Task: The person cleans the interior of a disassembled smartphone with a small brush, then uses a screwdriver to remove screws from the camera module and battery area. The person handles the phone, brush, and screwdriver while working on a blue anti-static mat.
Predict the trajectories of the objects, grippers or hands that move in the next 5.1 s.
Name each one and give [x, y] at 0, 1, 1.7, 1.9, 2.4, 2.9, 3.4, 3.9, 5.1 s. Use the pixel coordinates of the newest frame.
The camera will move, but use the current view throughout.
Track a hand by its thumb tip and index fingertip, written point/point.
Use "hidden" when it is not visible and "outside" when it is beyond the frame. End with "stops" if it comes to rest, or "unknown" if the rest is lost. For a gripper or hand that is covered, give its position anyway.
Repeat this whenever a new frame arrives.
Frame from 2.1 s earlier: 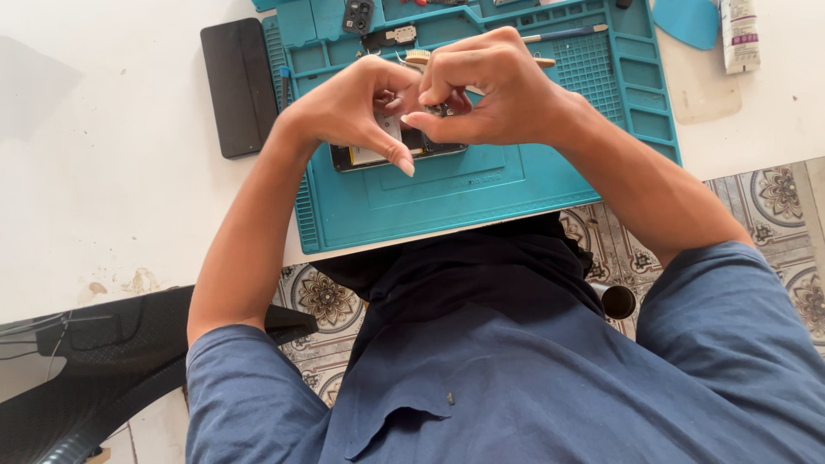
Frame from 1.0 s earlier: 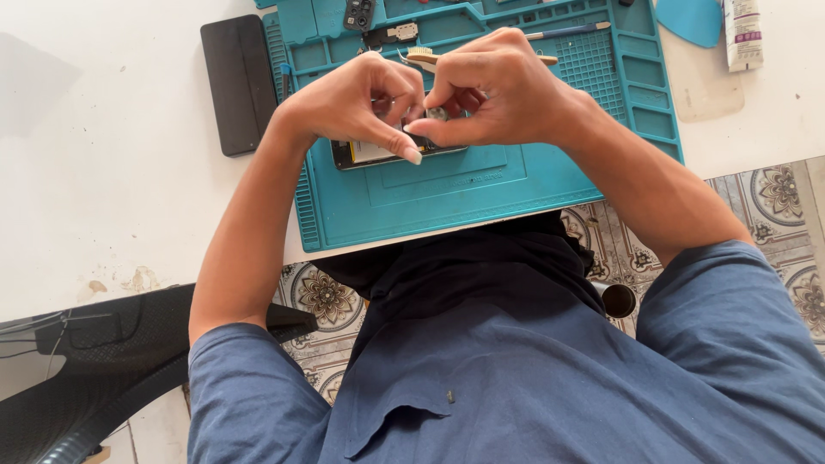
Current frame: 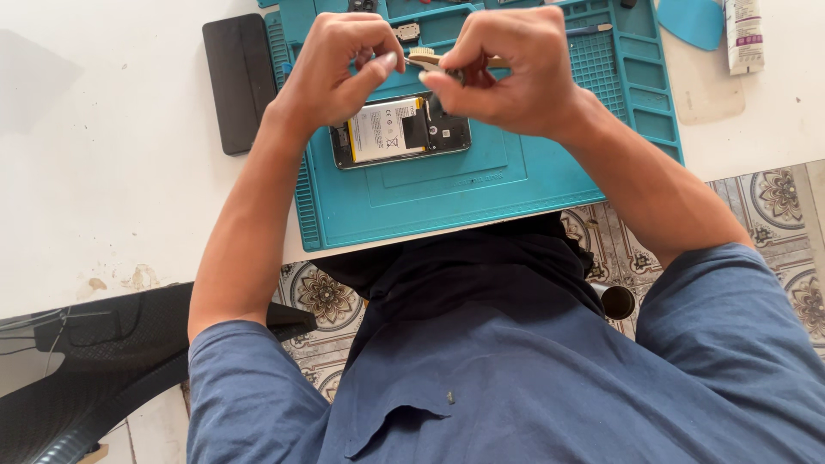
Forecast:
precision screwdriver: [456, 76] [456, 84] [463, 32] [469, 33] [477, 78] [477, 76] [478, 89] [476, 94] [493, 59]
left hand: [384, 67]/[385, 74] [407, 91]/[407, 86] [397, 65]/[394, 59] [375, 58]/[375, 53] [383, 77]/[378, 66] [397, 72]/[386, 63] [447, 132]/[452, 97] [447, 163]/[422, 129] [439, 142]/[432, 100]
right hand: [430, 77]/[461, 77] [431, 83]/[456, 81] [455, 21]/[466, 25] [457, 14]/[470, 24] [454, 79]/[484, 80] [456, 75]/[489, 78] [461, 89]/[504, 85] [460, 95]/[501, 91] [468, 50]/[506, 60]

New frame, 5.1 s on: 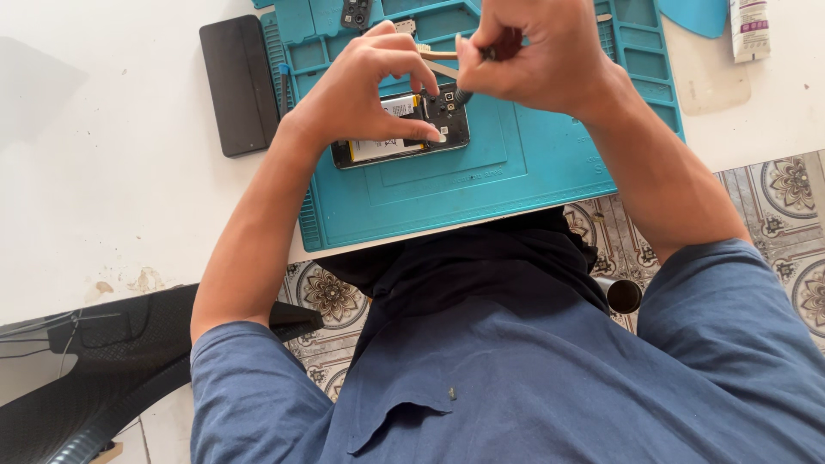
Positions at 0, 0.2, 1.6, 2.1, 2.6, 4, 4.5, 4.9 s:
opened smartphone with exposed battery: [400, 124] [400, 124] [403, 123] [401, 124] [383, 50] [321, 22] [342, 33] [340, 34]
precision screwdriver: [489, 55] [488, 48] hidden hidden hidden [456, 65] [456, 81] [457, 82]
left hand: [437, 140]/[429, 98] [440, 132]/[434, 101] [414, 168]/[407, 83] [421, 158]/[408, 104] [407, 61]/[415, 30] outside outside outside
right hand: [463, 47]/[502, 56] [472, 24]/[499, 45] unknown

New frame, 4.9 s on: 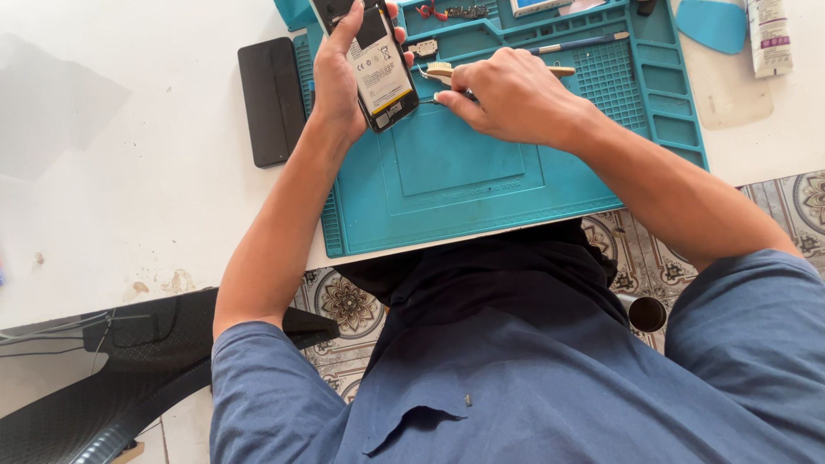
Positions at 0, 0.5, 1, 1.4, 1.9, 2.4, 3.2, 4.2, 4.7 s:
right hand: [443, 102]/[461, 92] [440, 101]/[460, 96] [448, 111]/[447, 95] [441, 115]/[437, 74] [442, 114]/[436, 72] [443, 117]/[433, 65] [454, 94]/[445, 86] [443, 102]/[445, 91] [443, 115]/[453, 87]

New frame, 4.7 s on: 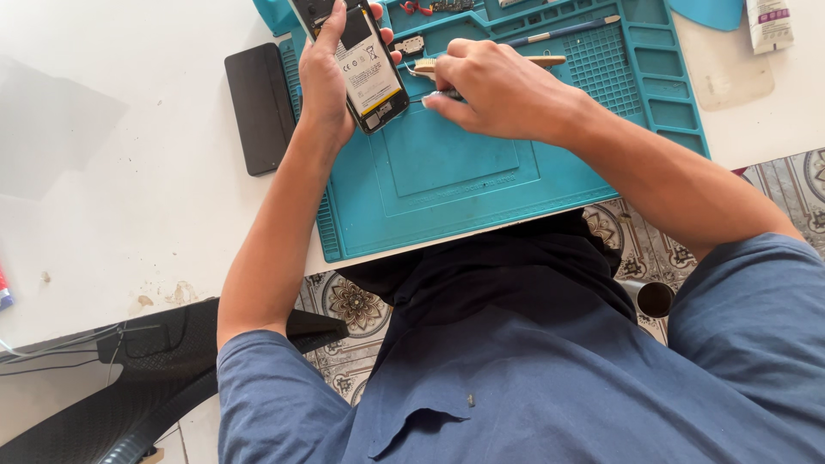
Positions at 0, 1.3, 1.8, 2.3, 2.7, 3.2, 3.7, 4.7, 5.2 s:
opened smartphone with exposed battery: [357, 58] [356, 59] [331, 45] [304, 35] [312, 41] [348, 57] [361, 64] stops
precision screwdriver: [467, 94] [473, 99] [467, 88] [459, 95] [452, 95] [455, 77] [454, 107] stops
left hand: [333, 6]/[368, 10] [334, 5]/[370, 11] outside outside outside [314, 10]/[353, 9] [324, 16]/[371, 14] [338, 26]/[366, 15] [333, 22]/[365, 16]
right hand: [432, 111]/[441, 82] [469, 108]/[436, 89] [465, 98]/[434, 62] [430, 104]/[404, 78] [431, 103]/[403, 51] [428, 93]/[413, 67] [435, 124]/[416, 104] [423, 123]/[419, 112] [417, 114]/[446, 109]

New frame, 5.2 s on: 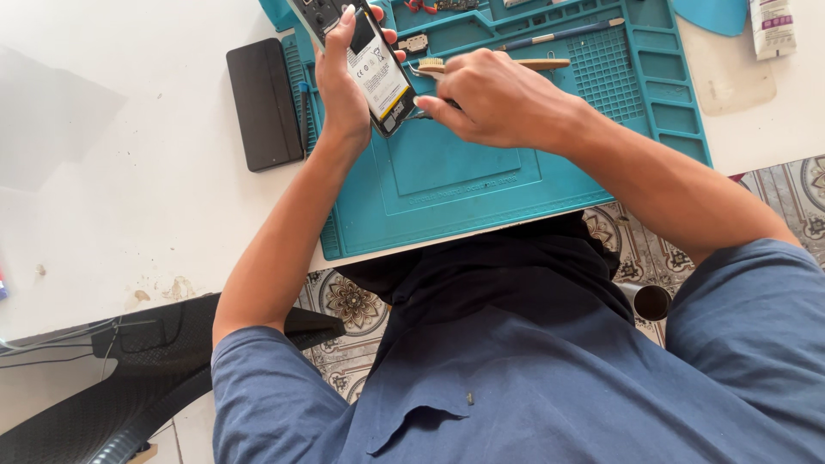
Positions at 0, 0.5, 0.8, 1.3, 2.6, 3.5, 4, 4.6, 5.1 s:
precision screwdriver: [463, 110] [460, 114] [460, 112] [461, 111] [459, 114] [461, 104] [455, 95] [461, 93] [463, 100]
right hand: [422, 114]/[450, 109] [426, 132]/[434, 106] [425, 132]/[425, 93] [425, 126]/[444, 115] [423, 132]/[439, 105] [428, 119]/[435, 99] [421, 99]/[444, 100] [429, 125]/[439, 79] [430, 123]/[451, 101]

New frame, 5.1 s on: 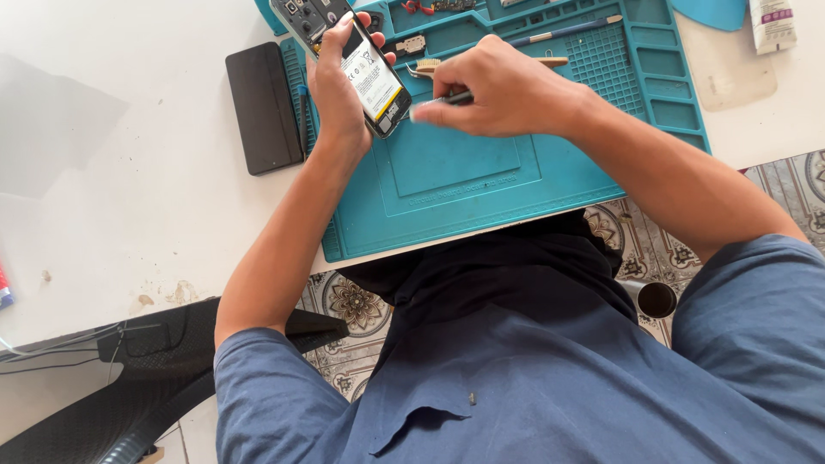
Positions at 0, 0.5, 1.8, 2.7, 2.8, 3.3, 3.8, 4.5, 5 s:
opened smartphone with exposed battery: [353, 62] [354, 62] [354, 63] [312, 52] [288, 45] [310, 48] [313, 49] [360, 67] [363, 68]
precision screwdriver: [460, 98] [458, 99] [457, 103] [469, 90] [470, 92] [456, 105] [459, 98] [438, 116] [436, 117]
left hand: [342, 27]/[359, 18] [343, 29]/[359, 18] [345, 25]/[360, 18] [305, 21]/[308, 6] [277, 17]/[280, 3] [290, 16]/[298, 2] [291, 16]/[305, 2] [308, 23]/[370, 14] [320, 21]/[377, 19]
right hand: [427, 122]/[448, 100] [435, 125]/[437, 90] [445, 123]/[426, 104] [462, 93]/[431, 75] [453, 98]/[424, 78] [431, 112]/[399, 82] [431, 102]/[427, 72] [417, 137]/[398, 120] [414, 135]/[398, 118]

